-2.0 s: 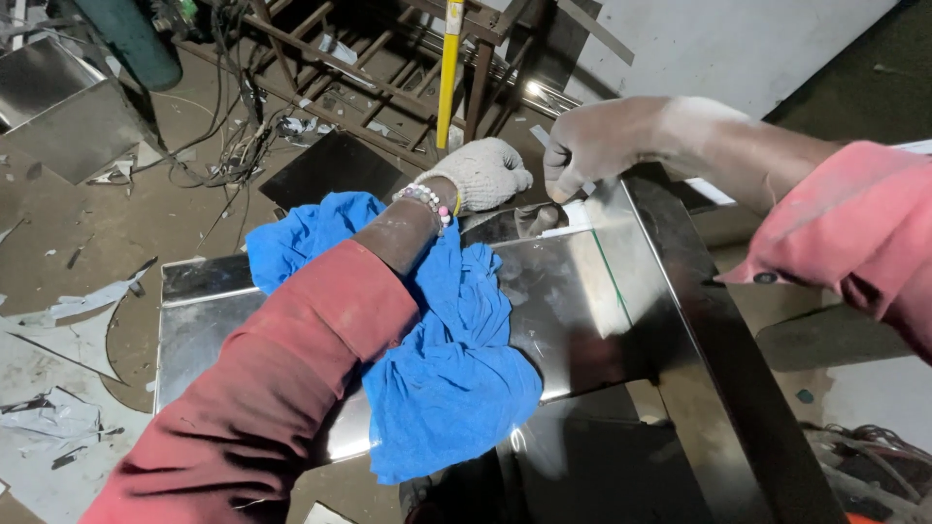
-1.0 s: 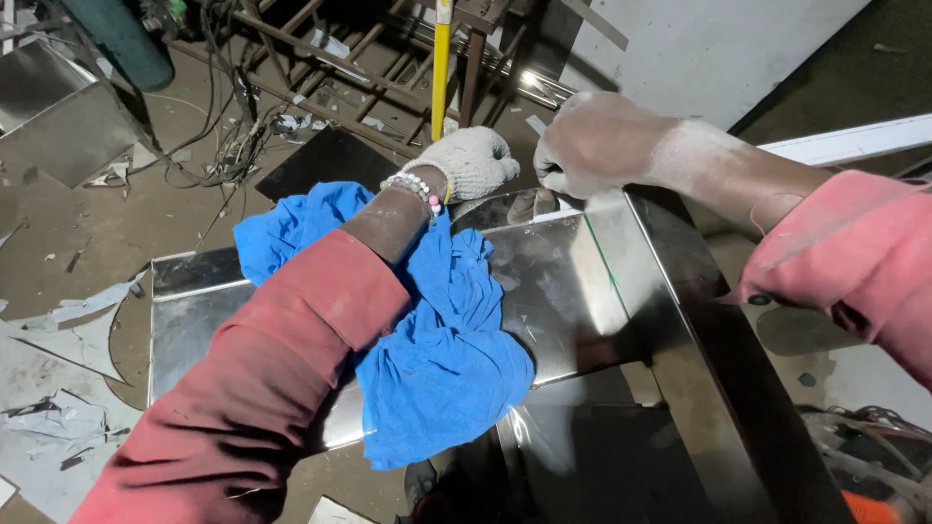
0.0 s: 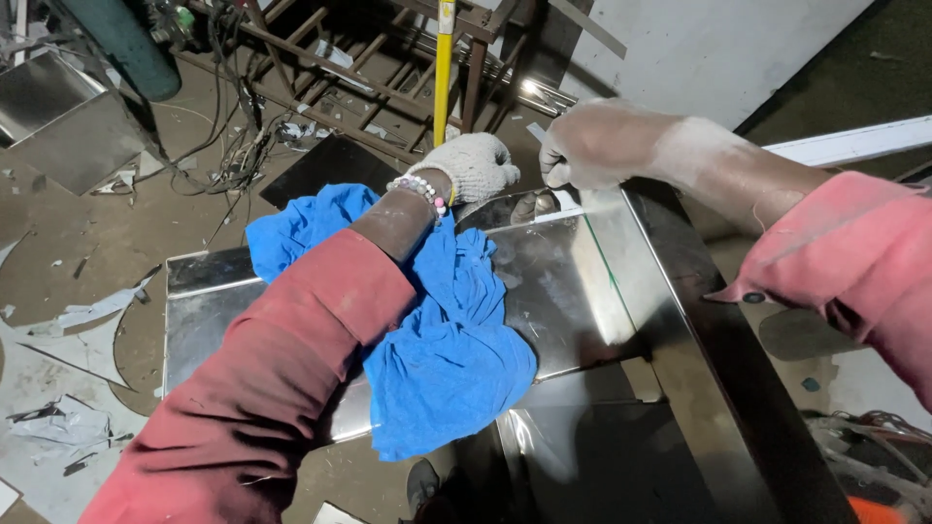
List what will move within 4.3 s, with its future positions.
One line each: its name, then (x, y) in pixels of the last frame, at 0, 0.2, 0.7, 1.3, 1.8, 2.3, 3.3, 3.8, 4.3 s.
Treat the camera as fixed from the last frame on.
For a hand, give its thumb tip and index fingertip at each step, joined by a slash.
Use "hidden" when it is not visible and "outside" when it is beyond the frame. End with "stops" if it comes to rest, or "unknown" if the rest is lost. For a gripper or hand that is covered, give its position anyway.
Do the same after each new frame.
right hand: (560, 184)/(579, 185) (560, 191)/(580, 184) (549, 176)/(568, 176) (550, 159)/(574, 171) (560, 179)/(581, 187) (554, 168)/(574, 185) (567, 168)/(566, 173) (563, 176)/(558, 174) (564, 173)/(569, 167)

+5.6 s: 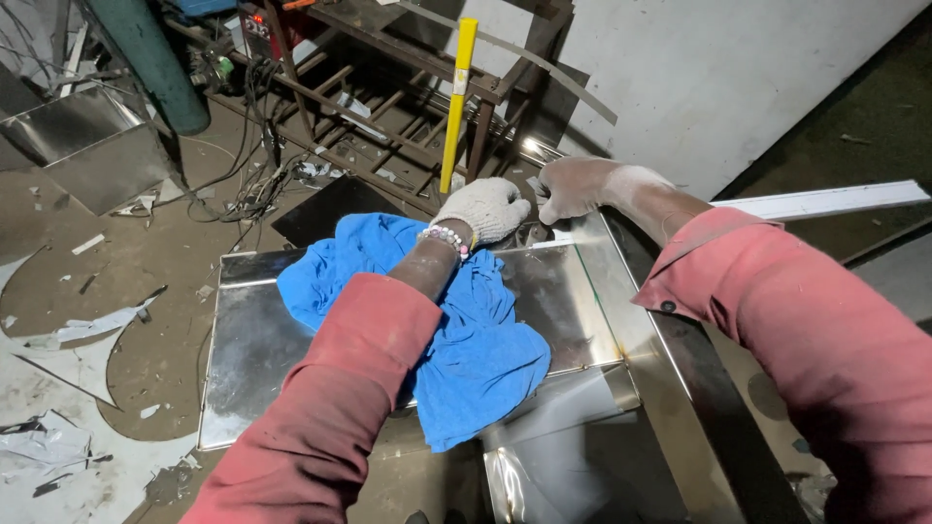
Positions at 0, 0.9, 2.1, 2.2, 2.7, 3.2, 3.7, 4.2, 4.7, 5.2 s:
right hand: (549, 224)/(565, 224) (538, 225)/(560, 224) (557, 217)/(558, 224) (564, 216)/(565, 223) (574, 185)/(572, 196) (556, 224)/(566, 230) (555, 222)/(565, 223) (530, 241)/(529, 225) (542, 248)/(541, 244) (541, 245)/(534, 243)

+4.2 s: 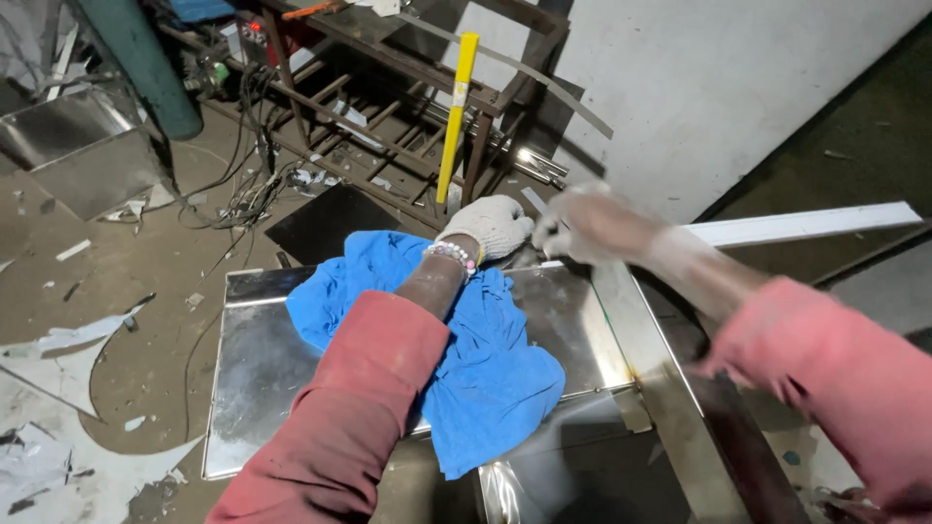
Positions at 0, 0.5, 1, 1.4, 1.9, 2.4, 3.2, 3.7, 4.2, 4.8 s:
right hand: (535, 257)/(533, 240) (549, 265)/(547, 261) (548, 262)/(540, 259) (549, 262)/(546, 260) (548, 264)/(542, 261) (549, 262)/(541, 260) (555, 259)/(561, 261) stops

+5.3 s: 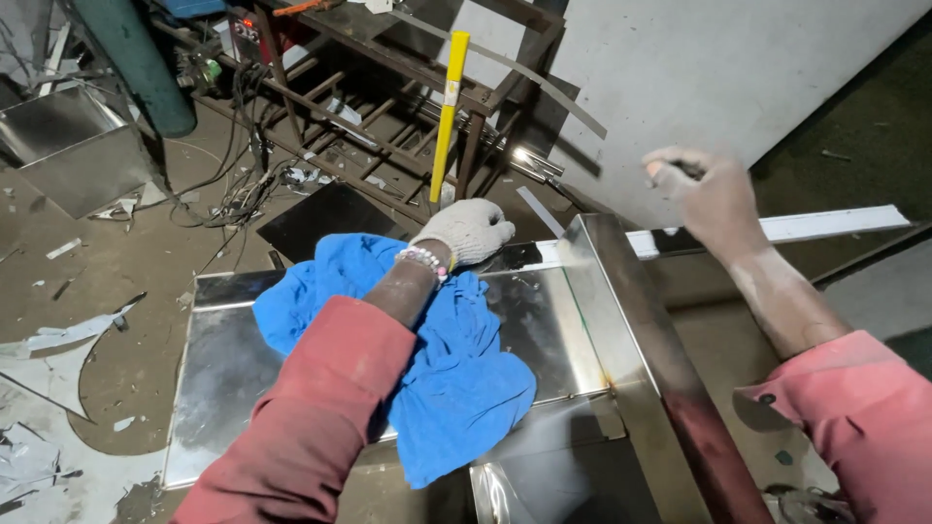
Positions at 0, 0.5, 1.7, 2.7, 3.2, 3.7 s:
left hand: (514, 229)/(501, 243) (541, 244)/(522, 260) (538, 231)/(511, 256) (541, 240)/(537, 245) (515, 248)/(523, 225) (483, 215)/(476, 236)
right hand: (648, 164)/(646, 154) (624, 239)/(620, 229) (627, 253)/(629, 250) (594, 191)/(589, 186) (551, 171)/(535, 163) (526, 252)/(539, 239)

